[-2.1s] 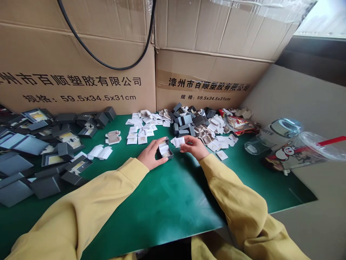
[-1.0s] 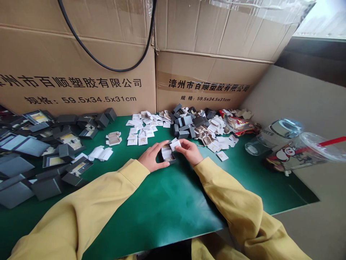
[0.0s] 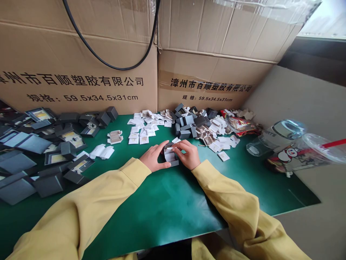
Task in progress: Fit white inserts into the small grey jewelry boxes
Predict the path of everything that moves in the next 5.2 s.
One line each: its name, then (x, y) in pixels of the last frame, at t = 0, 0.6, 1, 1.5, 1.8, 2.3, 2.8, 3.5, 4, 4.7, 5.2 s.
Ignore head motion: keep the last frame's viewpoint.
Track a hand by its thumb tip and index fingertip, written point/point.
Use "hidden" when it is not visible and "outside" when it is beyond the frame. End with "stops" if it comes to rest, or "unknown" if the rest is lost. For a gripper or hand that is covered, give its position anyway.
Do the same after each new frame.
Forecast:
small grey hinged jewelry box: (171, 157) (171, 158) (172, 159) (172, 160) (171, 157) (168, 150) (168, 150) (168, 150) (166, 150) (132, 144) (95, 138)
white folded box insert: (170, 150) (170, 152) (171, 153) (170, 154) (171, 151) (177, 143) stops
white folded box insert: (115, 136) (115, 136) (115, 136) (115, 136) (115, 136) (115, 136) (115, 136) (115, 136) (115, 136) (115, 136) (127, 138)
left hand: (171, 165)/(168, 141) (172, 167)/(168, 142) (172, 169)/(170, 143) (171, 171)/(171, 146) (171, 168)/(171, 144) (168, 161)/(168, 139) (168, 161)/(168, 139) (168, 160)/(168, 139) (166, 160)/(165, 138) (134, 155)/(124, 134) (103, 142)/(79, 120)
right hand: (174, 148)/(171, 149) (173, 149)/(170, 150) (174, 149)/(172, 146) (173, 150)/(172, 147) (172, 149)/(172, 148) (171, 151)/(171, 154) (168, 154)/(169, 156) (169, 153)/(172, 156) (169, 154)/(168, 155) (147, 143)/(146, 145) (116, 145)/(117, 141)

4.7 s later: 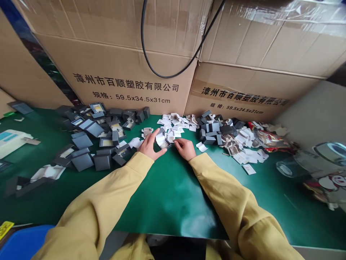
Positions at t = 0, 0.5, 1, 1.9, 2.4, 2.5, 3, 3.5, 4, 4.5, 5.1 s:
small grey hinged jewelry box: (163, 140) (139, 130) (159, 137) (165, 145) (170, 147) (170, 147) (172, 149) (170, 148) (172, 149) (170, 146) (172, 151)
white folded box insert: (147, 132) (158, 134) (172, 137) (176, 150) (178, 151) (178, 151) (179, 152) (178, 152) (179, 153) (181, 149) (182, 146)
left hand: (165, 150)/(159, 130) (144, 134)/(131, 114) (154, 139)/(155, 127) (158, 142)/(166, 135) (163, 147)/(168, 137) (164, 148)/(168, 138) (167, 150)/(170, 138) (163, 146)/(168, 138) (166, 150)/(171, 140) (172, 153)/(164, 135) (173, 164)/(170, 141)
right hand: (175, 142)/(173, 143) (148, 139)/(149, 136) (175, 137)/(174, 140) (180, 156)/(179, 142) (180, 156)/(177, 143) (180, 156)/(177, 144) (180, 155)/(176, 145) (181, 155)/(176, 147) (178, 159)/(176, 149) (180, 155)/(179, 145) (181, 151)/(181, 141)

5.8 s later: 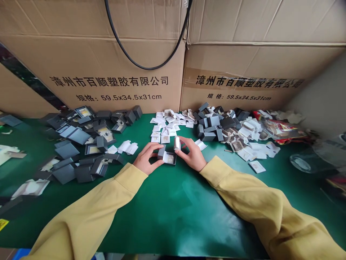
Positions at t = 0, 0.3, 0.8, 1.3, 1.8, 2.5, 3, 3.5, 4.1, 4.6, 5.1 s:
white folded box insert: (177, 144) (172, 151) (172, 150) (171, 151) (172, 151) (172, 153) (172, 154) (170, 155) (170, 155) (170, 158) (169, 159)
right hand: (177, 151)/(176, 138) (172, 160)/(171, 142) (170, 159)/(171, 143) (171, 161)/(170, 145) (172, 160)/(170, 145) (173, 161)/(172, 150) (173, 162)/(170, 153) (176, 163)/(169, 156) (177, 162)/(171, 159) (176, 165)/(171, 161) (175, 169)/(171, 163)

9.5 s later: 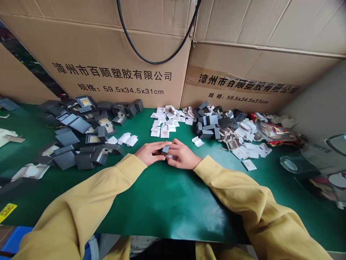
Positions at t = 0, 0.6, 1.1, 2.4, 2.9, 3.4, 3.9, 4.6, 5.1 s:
left hand: (165, 158)/(170, 143) (165, 157)/(169, 142) (165, 157)/(169, 141) (166, 157)/(169, 142) (166, 158)/(169, 142) (166, 158)/(169, 142) (167, 157)/(172, 142) (169, 150)/(170, 148) (170, 149)/(169, 149)
right hand: (169, 159)/(168, 160) (169, 160)/(167, 158) (172, 162)/(165, 158) (170, 160)/(168, 152) (169, 158)/(172, 152) (170, 157)/(171, 153) (174, 149)/(172, 151) stops

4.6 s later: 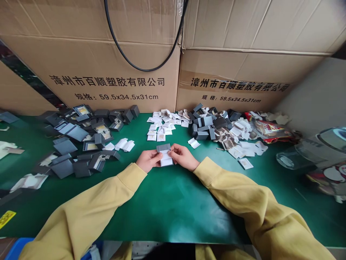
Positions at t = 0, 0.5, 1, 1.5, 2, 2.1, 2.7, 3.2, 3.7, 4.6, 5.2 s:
small grey hinged jewelry box: (165, 155) (165, 153) (170, 154) (172, 152) (169, 154) (168, 154) (166, 154) (165, 153) (166, 154) (172, 152) (164, 150)
white folded box insert: (167, 160) (165, 158) (169, 159) (171, 156) (168, 160) (166, 161) (166, 160) (166, 159) (166, 160) (172, 155) (166, 156)
left hand: (165, 154)/(167, 152) (165, 152)/(166, 152) (165, 153)/(166, 156) (163, 153)/(166, 151) (165, 154)/(168, 152) (165, 154)/(169, 153) (163, 154)/(167, 150) (164, 153)/(167, 148) (166, 155)/(168, 151) (166, 153)/(170, 151) (163, 149)/(163, 144)
right hand: (168, 152)/(172, 154) (168, 152)/(171, 153) (172, 150)/(173, 148) (173, 146)/(174, 145) (171, 149)/(171, 147) (170, 149)/(170, 148) (169, 151)/(169, 148) (168, 151)/(170, 154) (168, 152)/(170, 155) (173, 146)/(174, 146) (168, 152)/(169, 148)

